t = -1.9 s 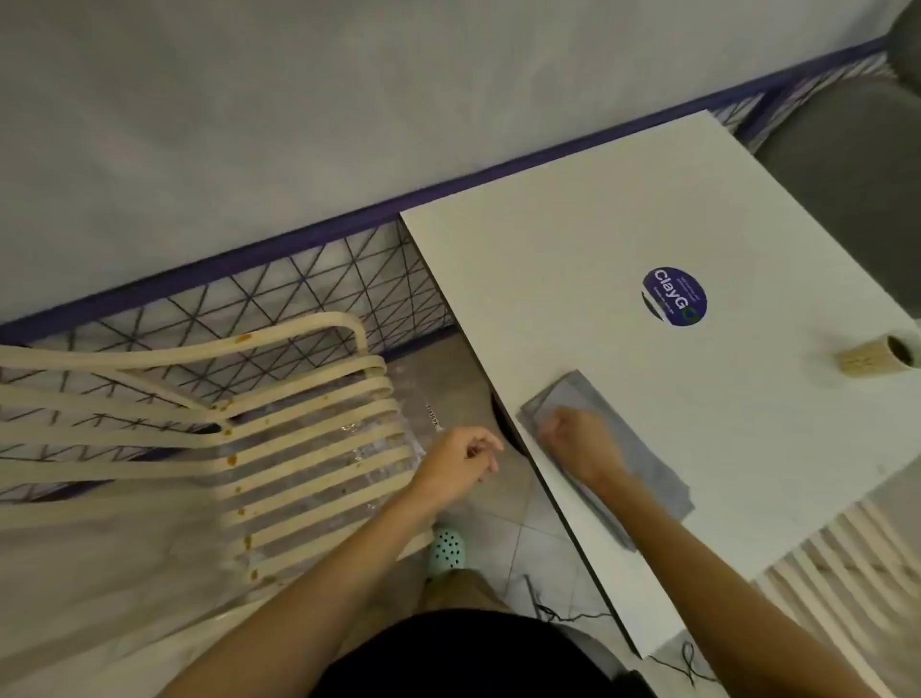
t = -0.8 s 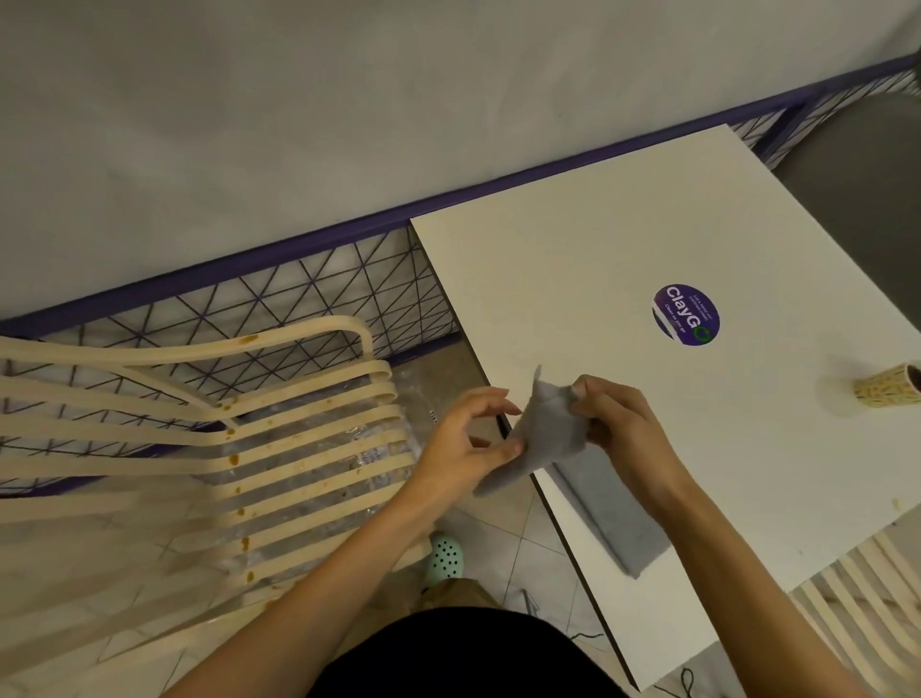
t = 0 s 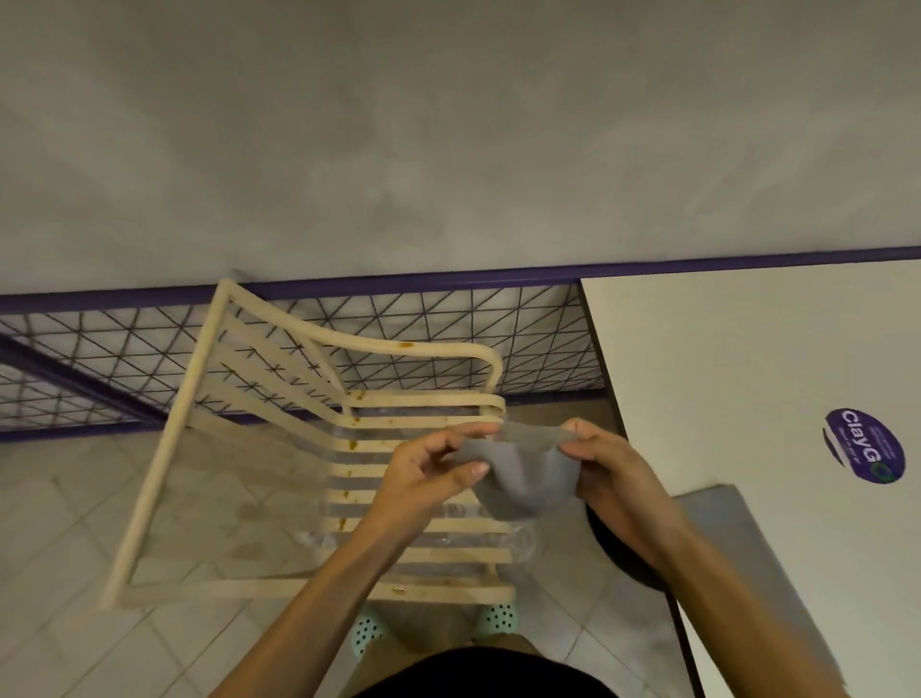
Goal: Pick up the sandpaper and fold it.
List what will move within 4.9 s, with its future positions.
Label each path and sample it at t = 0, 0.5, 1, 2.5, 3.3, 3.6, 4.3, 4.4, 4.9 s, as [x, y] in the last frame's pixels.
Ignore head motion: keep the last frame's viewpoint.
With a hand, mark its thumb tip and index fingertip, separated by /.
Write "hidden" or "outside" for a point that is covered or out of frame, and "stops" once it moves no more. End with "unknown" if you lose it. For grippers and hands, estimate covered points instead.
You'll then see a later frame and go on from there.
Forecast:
gray sandpaper sheet: [521, 471] [419, 522] [341, 478] [257, 478] [118, 439] [132, 427] [158, 473] [165, 463] [203, 466]
left hand: [485, 467]/[487, 446] [418, 499]/[410, 497] [345, 472]/[353, 458] [268, 466]/[263, 460] [114, 436]/[88, 457] [110, 432]/[134, 381] [191, 427]/[199, 411] [182, 445]/[194, 415] [198, 446]/[193, 448]
right hand: [562, 446]/[569, 457] [469, 474]/[473, 462] [389, 494]/[383, 459] [318, 442]/[302, 420] [197, 390]/[190, 390] [187, 353]/[183, 348] [185, 439]/[207, 430] [201, 437]/[219, 415] [295, 424]/[251, 444]

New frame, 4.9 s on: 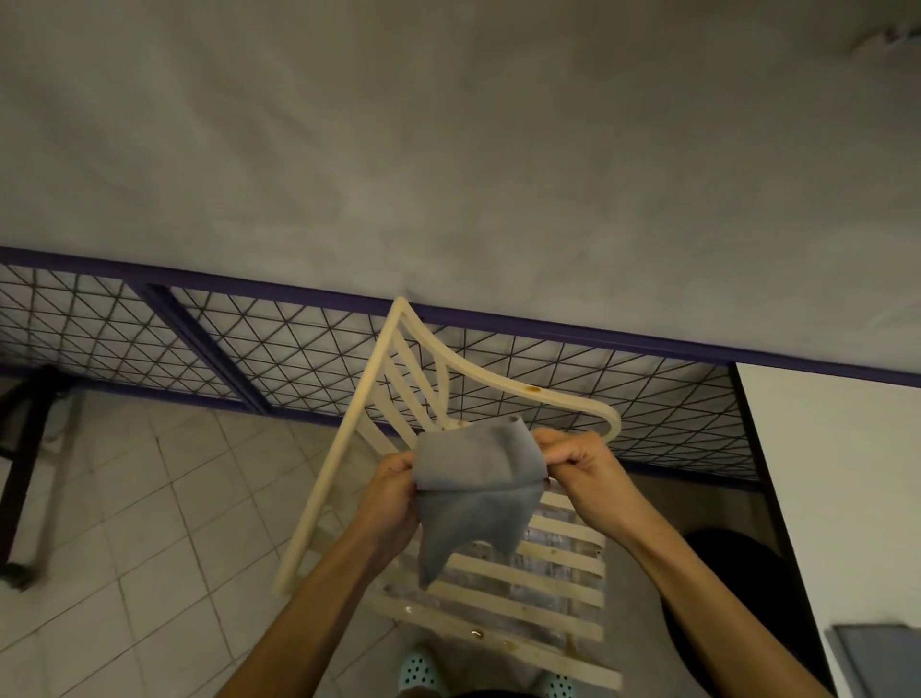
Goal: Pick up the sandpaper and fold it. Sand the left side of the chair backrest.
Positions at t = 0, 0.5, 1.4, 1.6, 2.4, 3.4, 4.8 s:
gray sandpaper sheet: [478, 489] [582, 528] [465, 430] [428, 367] [377, 328] [366, 372] [352, 419]
left hand: [437, 462]/[461, 468] [508, 455]/[543, 495] [392, 419]/[388, 391] [334, 395]/[338, 380] [326, 460]/[334, 451] [309, 489]/[325, 495] [275, 497]/[296, 491]
right hand: [535, 464]/[505, 475] [627, 481]/[614, 531] [476, 403]/[468, 400] [430, 341]/[426, 353] [347, 334]/[374, 357] [338, 406]/[350, 415] [313, 448]/[326, 459]

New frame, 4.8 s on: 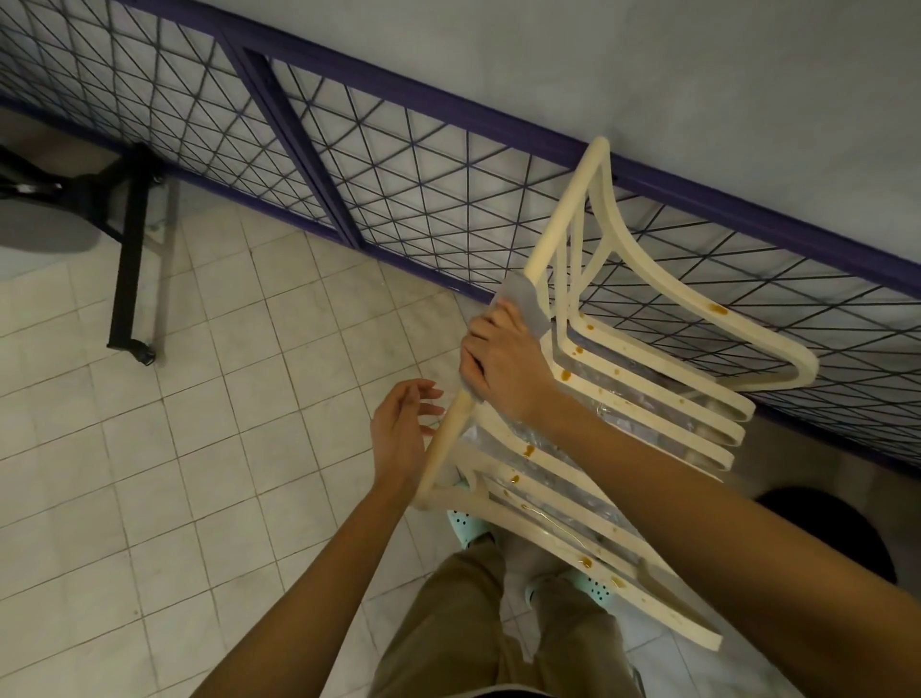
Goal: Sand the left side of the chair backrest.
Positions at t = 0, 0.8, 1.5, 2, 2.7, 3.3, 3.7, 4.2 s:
gray sandpaper sheet: [515, 314] [464, 397] [493, 337] [485, 365] [505, 301] [532, 258] [573, 206] [557, 201]
left hand: [409, 390]/[432, 387] [395, 390]/[424, 383] [417, 394]/[440, 391] [413, 393]/[438, 388] [469, 343]/[487, 350] [510, 297]/[507, 321] [543, 252]/[545, 275] [534, 255]/[540, 276]
right hand: [463, 342]/[470, 355] [415, 460]/[415, 448] [444, 354]/[475, 372] [431, 412]/[435, 413] [486, 317]/[527, 267] [517, 260]/[568, 236] [560, 210]/[593, 172] [548, 232]/[547, 202]

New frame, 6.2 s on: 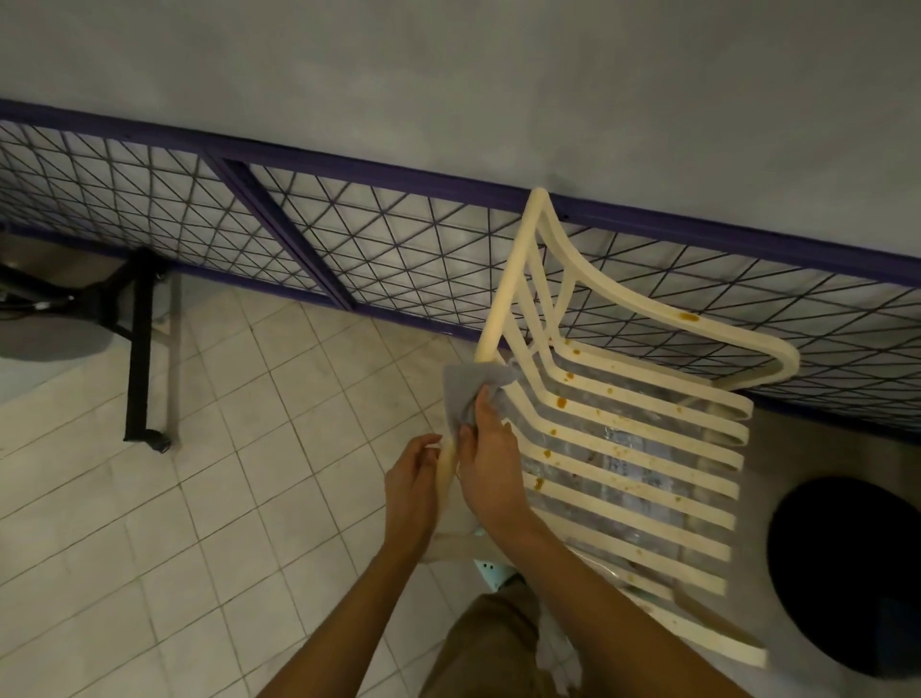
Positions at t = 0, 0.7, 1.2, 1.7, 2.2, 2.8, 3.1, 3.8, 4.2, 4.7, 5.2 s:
gray sandpaper sheet: [471, 391] [453, 463] [447, 491] [468, 503] [447, 522] [444, 531] [442, 490] [445, 461] [445, 442] [472, 392] [496, 313]
left hand: [428, 451]/[443, 439] [416, 453]/[443, 456] [403, 445]/[435, 465] [422, 453]/[445, 471] [414, 456]/[442, 472] [409, 455]/[439, 471] [399, 456]/[432, 476] [402, 457]/[426, 480] [419, 450]/[436, 466] [453, 407]/[463, 411] [483, 343]/[489, 357]
right hand: [467, 408]/[474, 405] [441, 496]/[445, 463] [440, 499]/[448, 510] [476, 518]/[473, 500] [446, 541]/[440, 550] [447, 543]/[441, 547] [441, 483]/[445, 474] [439, 500]/[425, 488] [417, 431]/[434, 442] [456, 364]/[474, 376] [482, 289]/[499, 299]

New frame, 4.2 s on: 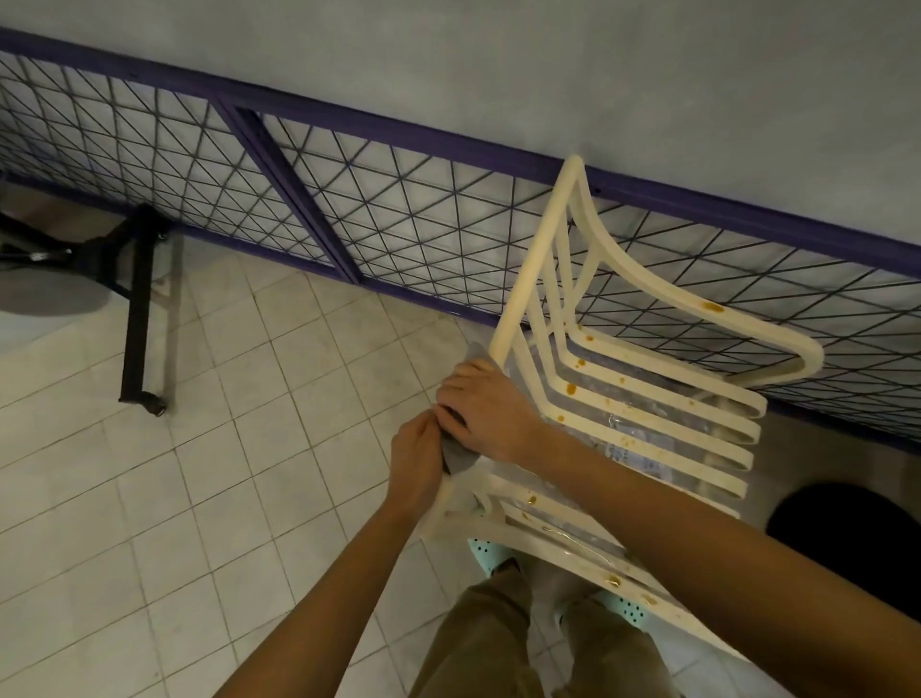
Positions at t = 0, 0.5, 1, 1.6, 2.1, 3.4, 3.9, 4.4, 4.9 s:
gray sandpaper sheet: [460, 417] [491, 367] [521, 286] [546, 220] [524, 268] [449, 455] [458, 461] [481, 396] [513, 315]
left hand: [431, 424]/[448, 442] [471, 381]/[481, 386] [506, 316]/[511, 331] [511, 315]/[513, 333] [491, 306]/[502, 329] [408, 476]/[437, 479] [427, 446]/[449, 444] [462, 402]/[474, 398] [502, 323]/[511, 345]
right hand: [432, 403]/[448, 416] [476, 337]/[494, 351] [507, 260]/[524, 271] [537, 185]/[551, 205] [517, 239]/[520, 256] [447, 567]/[454, 548] [429, 451]/[441, 455] [459, 356]/[483, 372] [496, 272]/[511, 292]

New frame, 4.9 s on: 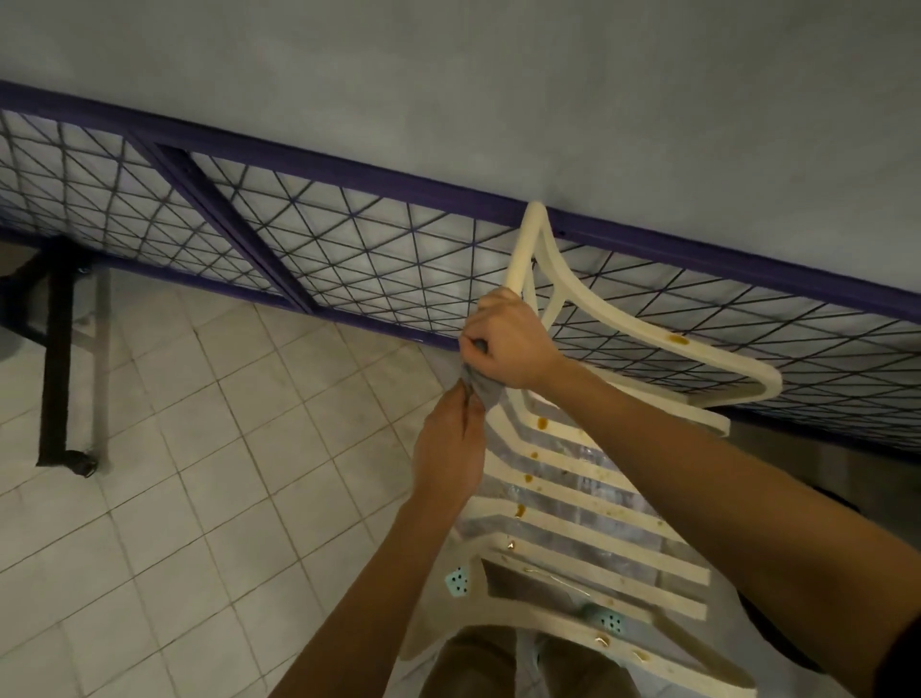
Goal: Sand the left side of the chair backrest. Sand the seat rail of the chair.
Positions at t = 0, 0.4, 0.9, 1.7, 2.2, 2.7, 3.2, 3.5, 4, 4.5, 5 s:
gray sandpaper sheet: [485, 377] [507, 290] [510, 257] [471, 360] [441, 458] [407, 592] [407, 634] [400, 629] [422, 610] [444, 609] [428, 607]
left hand: [474, 391]/[485, 412] [492, 380]/[478, 353] [484, 374]/[486, 364] [410, 417]/[435, 405] [378, 519]/[404, 514] [370, 610]/[391, 590] [422, 565]/[429, 569] [427, 570]/[456, 561] [411, 579]/[421, 544] [439, 610]/[419, 577] [426, 616]/[408, 580]
right hand: [463, 331]/[481, 352] [498, 251]/[502, 271] [488, 254]/[544, 229] [460, 379]/[508, 341] [421, 481]/[480, 436] [379, 630]/[441, 560] [379, 679]/[404, 595] [390, 666]/[406, 610] [424, 635]/[444, 588] [455, 628]/[467, 585] [425, 627]/[443, 590]

